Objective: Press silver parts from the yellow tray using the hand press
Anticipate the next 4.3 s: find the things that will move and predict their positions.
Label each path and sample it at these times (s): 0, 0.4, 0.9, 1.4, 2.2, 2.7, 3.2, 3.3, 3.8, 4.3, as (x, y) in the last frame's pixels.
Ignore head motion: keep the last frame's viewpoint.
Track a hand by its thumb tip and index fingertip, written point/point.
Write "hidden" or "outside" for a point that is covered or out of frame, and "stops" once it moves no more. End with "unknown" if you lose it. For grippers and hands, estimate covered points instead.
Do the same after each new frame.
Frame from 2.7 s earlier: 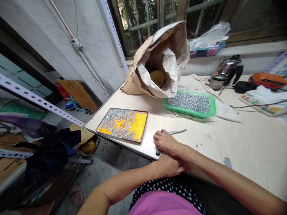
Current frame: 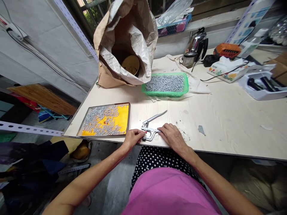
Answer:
silver hand press pliers: (151, 130) (151, 129) (151, 130) (152, 129) (153, 129) (159, 129) (160, 127) (160, 126) (152, 129) (151, 128)
left hand: (146, 133)/(144, 135) (146, 133)/(145, 137) (146, 134)/(145, 138) (146, 135)/(145, 139) (144, 134)/(143, 140) (162, 134)/(163, 123) (162, 127)/(160, 127) (162, 128)/(161, 123) (174, 147)/(171, 133) (174, 150)/(168, 132)
right hand: (160, 132)/(158, 130) (160, 132)/(159, 131) (160, 131)/(160, 132) (161, 135)/(158, 116) (163, 133)/(163, 123) (166, 135)/(163, 124) (165, 127)/(165, 125) (165, 128)/(164, 121) (160, 114)/(160, 114) (144, 136)/(145, 135)

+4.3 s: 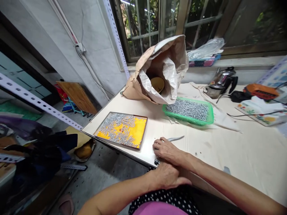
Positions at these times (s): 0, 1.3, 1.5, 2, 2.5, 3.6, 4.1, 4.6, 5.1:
silver hand press pliers: (167, 149) (168, 153) (168, 152) (174, 153) (175, 151) (161, 153) (166, 152) stops
left hand: (192, 186)/(186, 161) (157, 155)/(158, 156) (158, 154)/(157, 155) (161, 154)/(160, 155) (175, 126)/(175, 128) (130, 130)/(130, 131) (157, 150)/(157, 152) (159, 154)/(156, 157) (158, 157)/(155, 160)
right hand: (157, 155)/(158, 155) (181, 160)/(178, 156) (184, 163)/(179, 161) (192, 161)/(188, 160) (193, 159)/(189, 160) (177, 161)/(175, 162) (182, 159)/(179, 159) stops

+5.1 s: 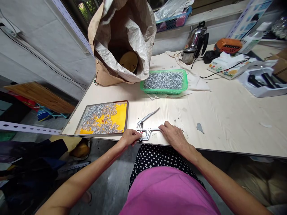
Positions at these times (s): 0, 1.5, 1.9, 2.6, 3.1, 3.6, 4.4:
silver hand press pliers: (148, 128) (151, 127) (156, 125) (157, 123) (148, 125) stops
left hand: (142, 135)/(140, 139) (152, 135)/(150, 126) (157, 131)/(157, 120) (158, 127)/(158, 121) (170, 143)/(168, 132) (169, 144)/(165, 135) (113, 122)/(114, 121)
right hand: (163, 129)/(161, 130) (157, 132)/(157, 123) (160, 133)/(160, 122) (160, 127)/(160, 118) (157, 112)/(157, 112) (135, 129)/(136, 130) (137, 128)/(138, 130)

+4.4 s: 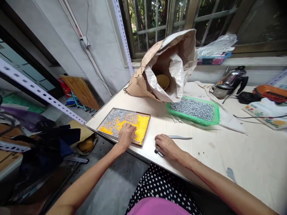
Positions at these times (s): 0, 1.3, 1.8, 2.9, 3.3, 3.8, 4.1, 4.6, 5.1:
silver hand press pliers: (168, 146) (173, 146) (176, 149) (176, 148) (175, 148) (175, 148) (175, 148) (183, 147) (184, 150)
left hand: (135, 129)/(136, 129) (155, 145)/(156, 147) (158, 148)/(158, 150) (168, 152)/(165, 158) (168, 152)/(165, 157) (169, 153)/(166, 157) (169, 152)/(166, 157) (182, 154)/(185, 142) (186, 153)/(184, 148)
right hand: (156, 144)/(156, 147) (181, 152)/(179, 153) (186, 155)/(183, 155) (186, 155)/(182, 155) (186, 160)/(183, 136) (185, 157)/(185, 140) (184, 155)/(185, 142) (186, 156)/(186, 144) (189, 154)/(190, 150)

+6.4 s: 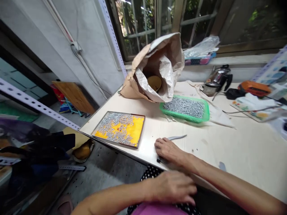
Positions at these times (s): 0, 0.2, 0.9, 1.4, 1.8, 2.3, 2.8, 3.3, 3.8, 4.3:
small silver pin: hidden hidden hidden (156, 143) (160, 152) (161, 153) (160, 154) (160, 155) (160, 155) hidden
left hand: (195, 208)/(190, 193) (163, 169)/(163, 166) (128, 125)/(128, 126) (154, 143)/(154, 143) (162, 152)/(158, 155) (162, 152)/(159, 156) (162, 154)/(158, 156) (163, 155)/(158, 157) (163, 156)/(158, 158) (167, 154)/(165, 150)
right hand: (158, 153)/(159, 154) (153, 151)/(154, 154) (173, 127)/(170, 125) (175, 154)/(173, 152) (176, 154)/(174, 151) (175, 154)/(176, 153) (175, 154)/(176, 153) (176, 156)/(176, 155) (176, 158)/(173, 136) (177, 156)/(174, 141)

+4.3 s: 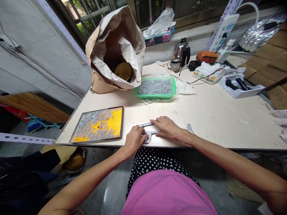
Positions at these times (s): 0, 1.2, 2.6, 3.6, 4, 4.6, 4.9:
silver hand press pliers: (150, 131) (153, 128) (143, 130) stops
small silver pin: hidden hidden hidden (108, 118) (108, 124) (108, 126) (112, 126)
left hand: (147, 134)/(145, 133) (154, 131)/(152, 124) (120, 124)/(122, 125) (108, 120)/(109, 120) (108, 124)/(109, 125) (107, 124)/(108, 127) (113, 127)/(114, 127)
right hand: (156, 134)/(151, 122) (156, 127)/(156, 123) (138, 100)/(138, 101) (138, 124)/(137, 125) (106, 122)/(110, 124) (108, 124)/(109, 127) (122, 121)/(120, 119)

